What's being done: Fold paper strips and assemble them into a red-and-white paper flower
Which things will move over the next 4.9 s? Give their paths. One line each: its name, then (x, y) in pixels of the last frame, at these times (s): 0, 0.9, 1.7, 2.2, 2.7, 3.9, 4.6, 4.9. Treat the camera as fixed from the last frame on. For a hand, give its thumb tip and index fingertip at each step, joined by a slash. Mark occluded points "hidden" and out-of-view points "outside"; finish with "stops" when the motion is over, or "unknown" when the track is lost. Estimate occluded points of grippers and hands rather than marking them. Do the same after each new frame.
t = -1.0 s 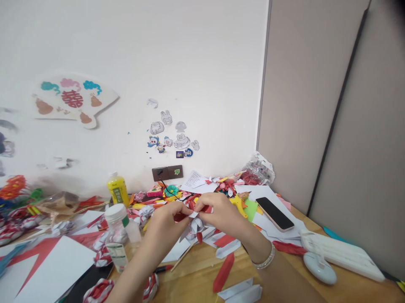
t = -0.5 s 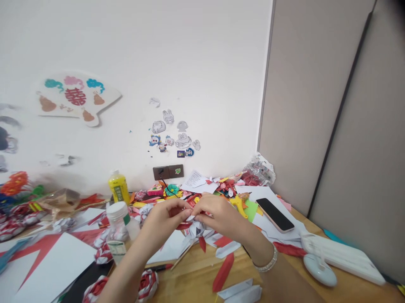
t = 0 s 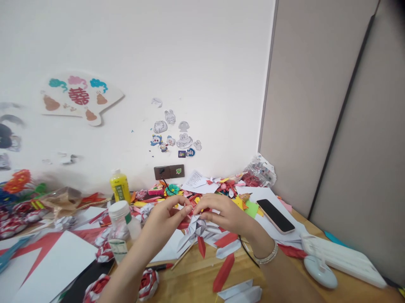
red-and-white paper flower: (196, 226) (195, 217) (198, 201) (197, 207) (198, 202) (197, 205) (197, 207) (199, 209)
left hand: (194, 205)/(190, 210) (188, 200)/(186, 204) (186, 198)/(185, 200) (188, 195)/(189, 191) (188, 196)/(190, 196) (197, 208)/(193, 204) (193, 210)/(196, 206) (190, 210)/(196, 212)
right hand: (199, 216)/(193, 219) (186, 234)/(189, 212) (195, 216)/(196, 192) (197, 212)/(190, 201) (210, 193)/(205, 184) (200, 204)/(197, 200) (202, 207)/(201, 203) (206, 204)/(204, 207)

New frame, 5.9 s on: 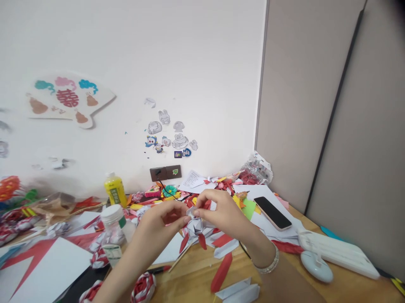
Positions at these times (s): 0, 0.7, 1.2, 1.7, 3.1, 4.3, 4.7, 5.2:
red-and-white paper flower: (194, 225) (193, 227) (188, 226) (186, 226) (183, 221) (199, 205) (194, 208) (190, 219)
left hand: (188, 217)/(188, 220) (187, 217)/(191, 222) (188, 207)/(185, 215) (185, 206)/(182, 214) (180, 201)/(179, 211) (189, 207)/(180, 215) (178, 206)/(182, 189) (186, 208)/(185, 204)
right hand: (196, 212)/(197, 213) (198, 213)/(191, 220) (191, 214)/(183, 218) (201, 204)/(194, 208) (185, 219)/(179, 223) (202, 190)/(202, 187) (199, 196)/(201, 192) (192, 206)/(191, 202)

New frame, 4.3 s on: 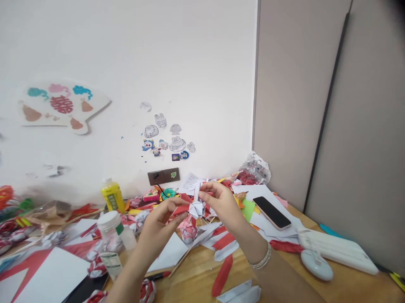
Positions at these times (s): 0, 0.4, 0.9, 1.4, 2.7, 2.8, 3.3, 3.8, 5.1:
red-and-white paper flower: (196, 208) (191, 211) (187, 223) (185, 219) (189, 220) (189, 220) (187, 225) (187, 227) (192, 232)
left hand: (186, 211)/(178, 220) (175, 211)/(179, 192) (183, 212)/(182, 208) (182, 215)/(182, 213) (181, 222)/(188, 226) (180, 223)/(188, 226) (178, 224)/(187, 229) (176, 224)/(185, 231) (191, 216)/(187, 217)
right hand: (199, 193)/(200, 190) (196, 199)/(198, 195) (189, 210)/(188, 205) (187, 213)/(187, 213) (193, 217)/(195, 221) (194, 218)/(195, 221) (193, 221)/(188, 221) (196, 225)/(188, 226) (192, 221)/(196, 215)

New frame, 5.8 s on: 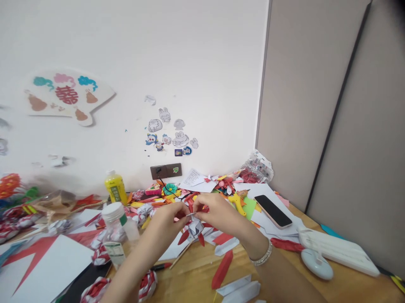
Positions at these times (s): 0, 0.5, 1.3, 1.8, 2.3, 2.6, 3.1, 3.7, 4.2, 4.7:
red-and-white paper flower: (194, 226) (195, 226) (187, 225) (187, 225) (185, 223) (186, 224) (186, 224) (186, 224) (187, 222) (185, 218)
left hand: (188, 217)/(188, 222) (189, 219)/(189, 221) (187, 205)/(183, 216) (186, 205)/(182, 216) (182, 202)/(179, 213) (184, 204)/(180, 215) (184, 204)/(182, 214) (184, 205)/(183, 216) (185, 204)/(183, 215) (182, 201)/(182, 209)
right hand: (198, 214)/(196, 217) (200, 213)/(195, 218) (191, 217)/(184, 221) (188, 218)/(188, 228) (187, 215)/(180, 220) (189, 213)/(189, 223) (186, 217)/(193, 227) (183, 219)/(189, 225) (189, 219)/(193, 229) (180, 226)/(180, 217)

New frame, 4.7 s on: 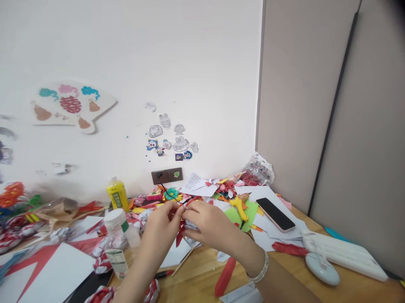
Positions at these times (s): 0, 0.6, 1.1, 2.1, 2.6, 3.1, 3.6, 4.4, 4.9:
red-and-white paper flower: (187, 223) (190, 216) (187, 210) (190, 200) (181, 208) (181, 206) (182, 208) (179, 209) (187, 215)
left hand: (183, 206)/(183, 214) (185, 204)/(189, 208) (180, 198)/(185, 200) (192, 204)/(188, 187) (186, 208)/(182, 199) (182, 205)/(178, 193) (187, 210)/(180, 197) (180, 203)/(177, 198) (191, 214)/(192, 213)
right hand: (182, 232)/(181, 222) (189, 220)/(184, 212) (192, 225)/(185, 198) (195, 206)/(189, 189) (193, 214)/(182, 203) (189, 216)/(182, 201) (195, 213)/(183, 209) (193, 211)/(184, 214) (197, 206)/(194, 213)

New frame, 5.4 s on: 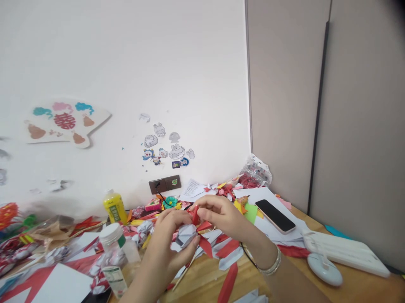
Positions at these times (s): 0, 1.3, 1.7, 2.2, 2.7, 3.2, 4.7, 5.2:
red-and-white paper flower: (190, 227) (200, 228) (202, 230) (204, 230) (199, 234) (198, 228) (194, 218) (194, 213)
right hand: (198, 212)/(193, 209) (199, 210)/(203, 211) (210, 202)/(199, 201) (201, 208)/(203, 213) (199, 213)/(199, 214) (202, 208)/(201, 210) (199, 214)/(200, 215) (202, 208)/(200, 207)

